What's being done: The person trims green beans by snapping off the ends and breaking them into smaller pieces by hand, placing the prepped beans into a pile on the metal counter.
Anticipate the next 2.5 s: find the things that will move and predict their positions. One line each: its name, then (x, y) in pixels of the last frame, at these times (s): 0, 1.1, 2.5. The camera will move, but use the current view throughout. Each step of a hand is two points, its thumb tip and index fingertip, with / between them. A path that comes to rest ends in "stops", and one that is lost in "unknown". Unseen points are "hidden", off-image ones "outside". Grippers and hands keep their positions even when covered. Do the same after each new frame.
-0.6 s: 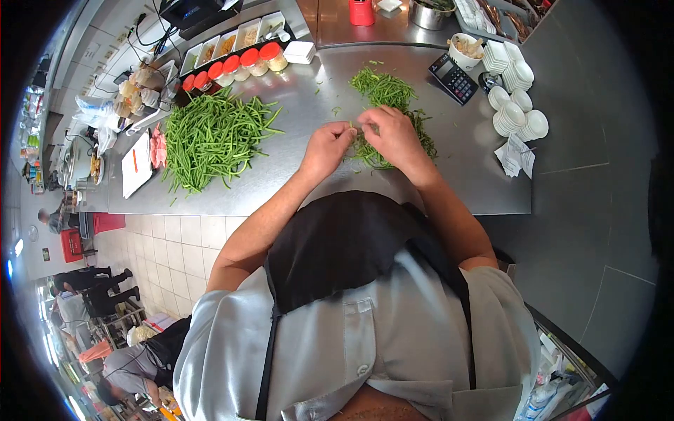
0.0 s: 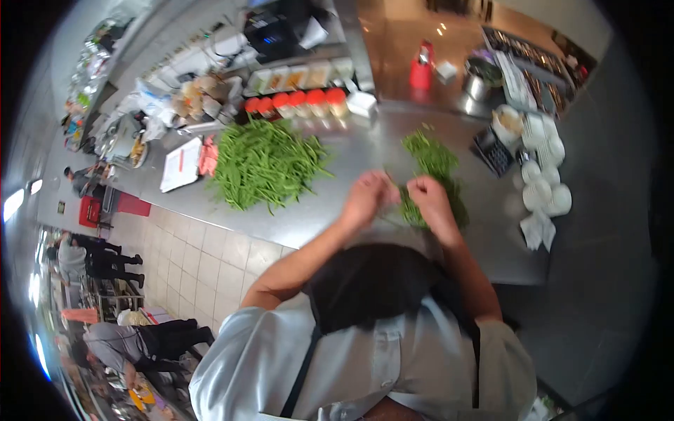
long curved green bean: hidden (383, 217) (386, 200)
left hand: (381, 176)/(390, 181) (322, 194)/(311, 179) (382, 201)/(381, 191)
right hand: (410, 187)/(409, 187) (448, 233)/(469, 200) (421, 223)/(426, 219)

